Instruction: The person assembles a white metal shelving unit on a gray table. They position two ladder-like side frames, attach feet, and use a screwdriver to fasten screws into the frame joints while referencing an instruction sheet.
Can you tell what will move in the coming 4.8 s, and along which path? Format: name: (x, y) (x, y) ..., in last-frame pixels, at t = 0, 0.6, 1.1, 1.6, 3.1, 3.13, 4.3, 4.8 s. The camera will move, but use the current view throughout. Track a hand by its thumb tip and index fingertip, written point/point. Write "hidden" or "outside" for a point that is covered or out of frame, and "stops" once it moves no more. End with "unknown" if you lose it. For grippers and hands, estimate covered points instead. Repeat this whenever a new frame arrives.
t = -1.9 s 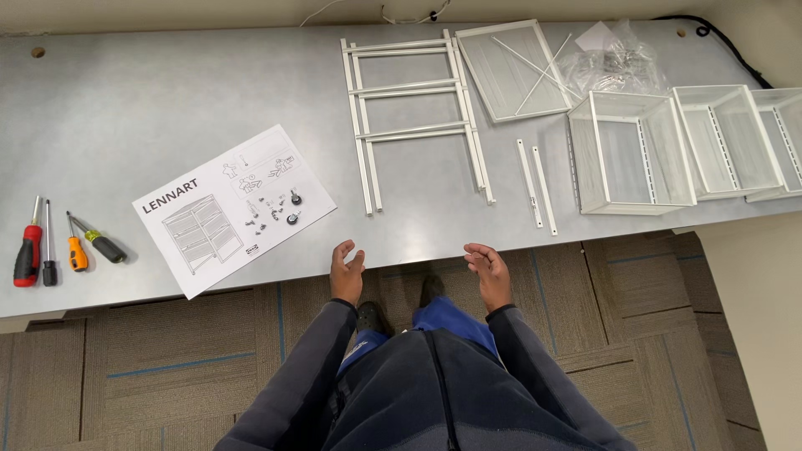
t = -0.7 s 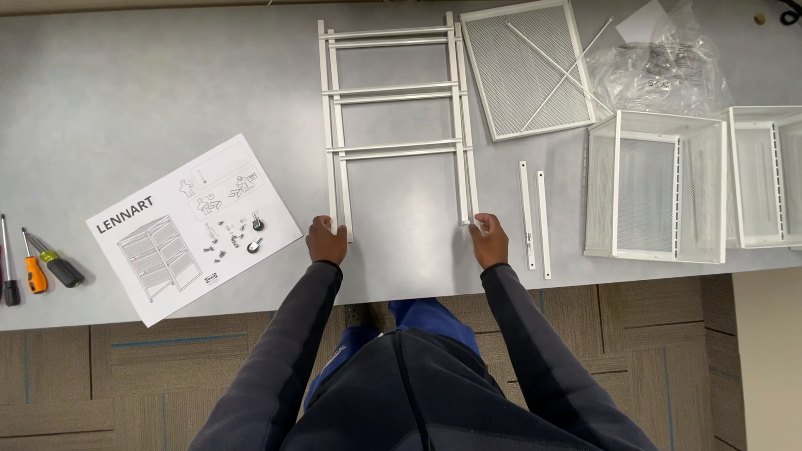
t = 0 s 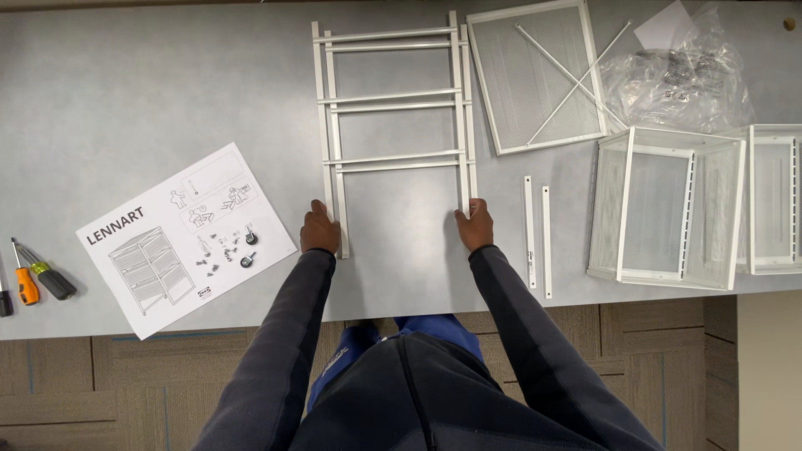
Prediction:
white ladder-like side frame: (393, 133) (395, 143) (370, 182) (329, 202) (233, 239) (233, 240) (196, 241) (191, 249)
white ladder-like side frame: (403, 150) (403, 150) (403, 150) (403, 150) (399, 155) (397, 155) (357, 147) (332, 140)
left hand: (334, 221)/(324, 212) (329, 223)/(327, 218) (302, 202)/(308, 208) (246, 226)/(265, 244) (157, 291)/(186, 304) (156, 291)/(185, 304) (126, 304)/(161, 314) (120, 310)/(156, 319)
right hand: (458, 211)/(470, 202) (466, 211)/(466, 224) (460, 233)/(462, 246) (445, 223)/(440, 227) (458, 215)/(473, 204) (457, 215)/(473, 205) (437, 188)/(429, 204) (408, 176)/(403, 192)

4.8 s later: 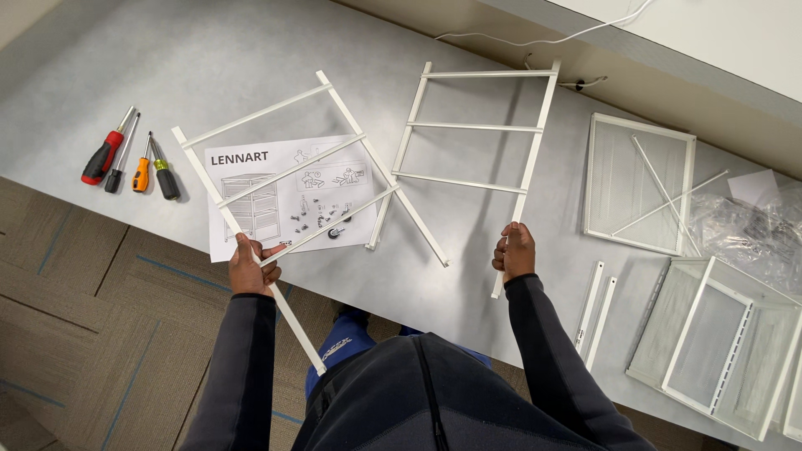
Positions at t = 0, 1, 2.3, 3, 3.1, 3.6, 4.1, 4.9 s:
white ladder-like side frame: (316, 205) (272, 215) (138, 263) (133, 258) (133, 256) (149, 238) (215, 213) (466, 222)
white ladder-like side frame: (465, 167) (399, 163) (253, 76) (255, 79) (260, 82) (250, 87) stops
left hand: (236, 231)/(258, 252) (195, 260)/(221, 277) (106, 347)/(139, 350) (101, 342)/(132, 345) (96, 341)/(129, 344) (100, 313)/(129, 320) (153, 256)/(178, 272) (398, 234)/(396, 222)
right hand: (514, 221)/(504, 233) (468, 208)/(461, 224) (312, 115)/(308, 132) (307, 134)/(311, 142) (306, 139)/(317, 144) (285, 152)/(311, 151) (321, 189)/(323, 194) (518, 268)/(522, 269)

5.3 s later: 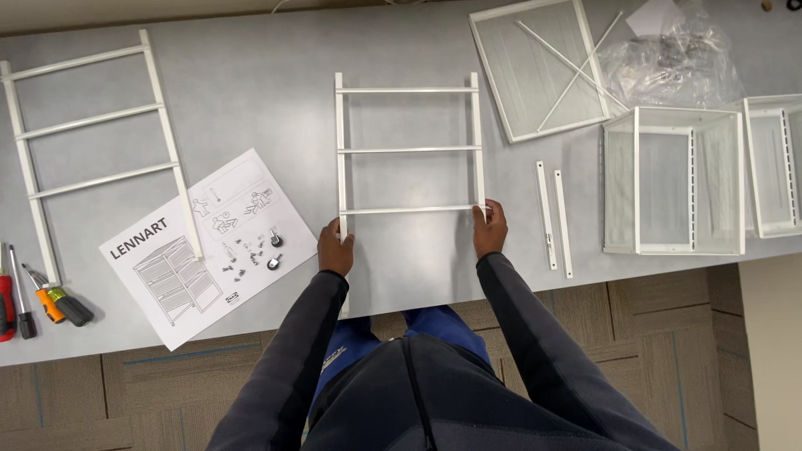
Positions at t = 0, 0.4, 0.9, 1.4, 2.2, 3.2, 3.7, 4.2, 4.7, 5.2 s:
short white metal bar: (546, 215) (546, 215) (546, 215) (546, 215) (539, 211) (386, 265) (381, 315) (377, 324) (366, 333) (376, 322)
left hand: (349, 233)/(341, 218) (349, 232)/(336, 216) (353, 226)/(341, 202) (359, 220)/(341, 202) (366, 239)/(353, 226) (370, 260)/(371, 239) (366, 293)/(366, 285) (374, 300)/(378, 285) (371, 304)/(373, 285) (375, 312)/(371, 289)
right hand: (477, 206)/(482, 201) (476, 197)/(477, 186) (475, 196)/(480, 183) (478, 195)/(485, 189) (534, 228)/(543, 219) (406, 280)/(403, 259) (416, 322)/(408, 305) (402, 320)/(398, 311) (390, 326)/(384, 321) (389, 316)/(382, 313)

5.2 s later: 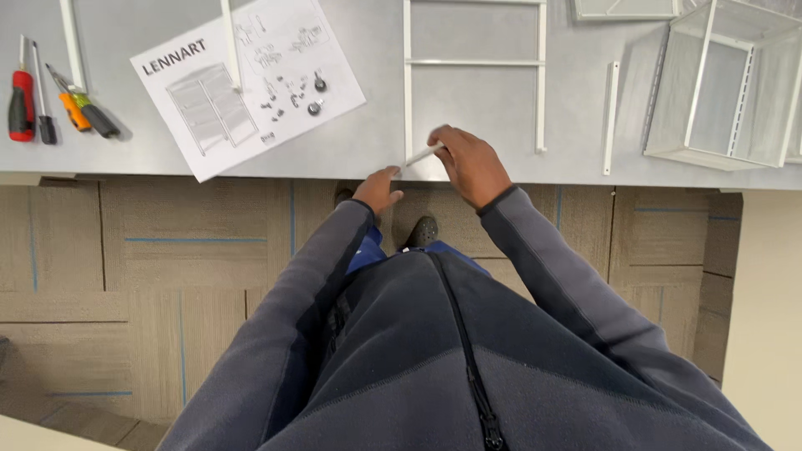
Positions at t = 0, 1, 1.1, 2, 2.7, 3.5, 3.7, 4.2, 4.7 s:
short white metal bar: (422, 154) (413, 138) (402, 140) (398, 149) stops
short white metal bar: (610, 118) (610, 118) (610, 118) (591, 111) (602, 155) (550, 172) (556, 163) (571, 142) (568, 149)
left hand: (400, 189)/(399, 167) (405, 156)/(404, 145) (405, 155)/(404, 148) (383, 229)/(384, 224) (477, 197)/(480, 192) (594, 164)/(635, 127) (575, 172)/(613, 134) (557, 177)/(589, 137) (407, 211)/(412, 203)
right hand: (437, 149)/(431, 143) (411, 152)/(404, 122) (433, 155)/(441, 113) (576, 165)/(588, 157) (549, 149)/(558, 147) (527, 161)/(526, 163) (533, 159)/(545, 156) (520, 157)/(519, 150) (484, 200)/(489, 191)

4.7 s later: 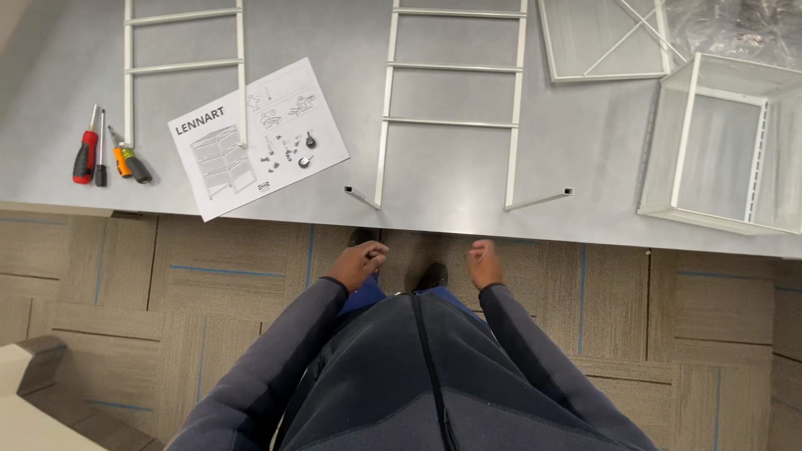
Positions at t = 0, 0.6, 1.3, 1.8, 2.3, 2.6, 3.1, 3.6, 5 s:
white ladder-like side frame: (184, 51) (184, 51) (184, 51) (184, 51) (184, 51) (184, 51) (139, 15) (104, 6) outside
left hand: (384, 258)/(390, 251) (345, 251)/(351, 247) (279, 203)/(284, 201) (271, 140)/(257, 137) (280, 153)/(251, 132) (269, 140)/(257, 137) (179, 78)/(194, 93) (108, 75)/(125, 94) outside
right hand: (475, 252)/(481, 243) (438, 253)/(441, 245) (396, 253)/(410, 240) (400, 279)/(416, 270) (397, 279)/(411, 270) (388, 264)/(404, 254) (387, 264)/(398, 257) (387, 262)/(397, 256) (279, 177)/(295, 151)

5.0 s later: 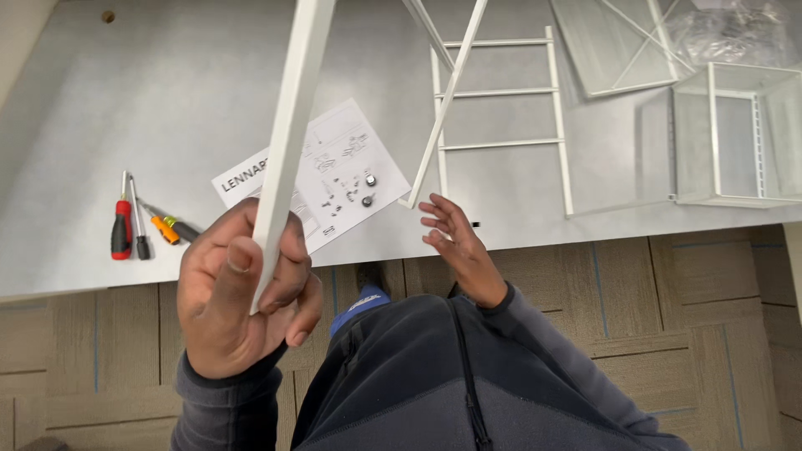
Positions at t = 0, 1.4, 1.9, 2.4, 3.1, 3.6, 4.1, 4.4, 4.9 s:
white ladder-like side frame: (388, 13) (590, 36) (562, 37) (554, 40) (548, 46) (543, 56) (543, 63) (539, 59) (534, 65)
left hand: (244, 244)/(298, 252) (478, 195)/(484, 196) (465, 195)/(469, 197) (462, 195)/(467, 197) (455, 197)/(461, 198) (456, 198)/(461, 200) (453, 201)/(458, 202) (456, 202)/(460, 202) (460, 205)/(463, 206)
right hand: (436, 230)/(424, 200) (711, 185)/(675, 203) (680, 175)/(649, 194) (668, 173)/(642, 190) (660, 174)/(638, 191) (653, 177)/(643, 194) (651, 182)/(637, 194) (643, 183)/(628, 188) (640, 181)/(624, 182)

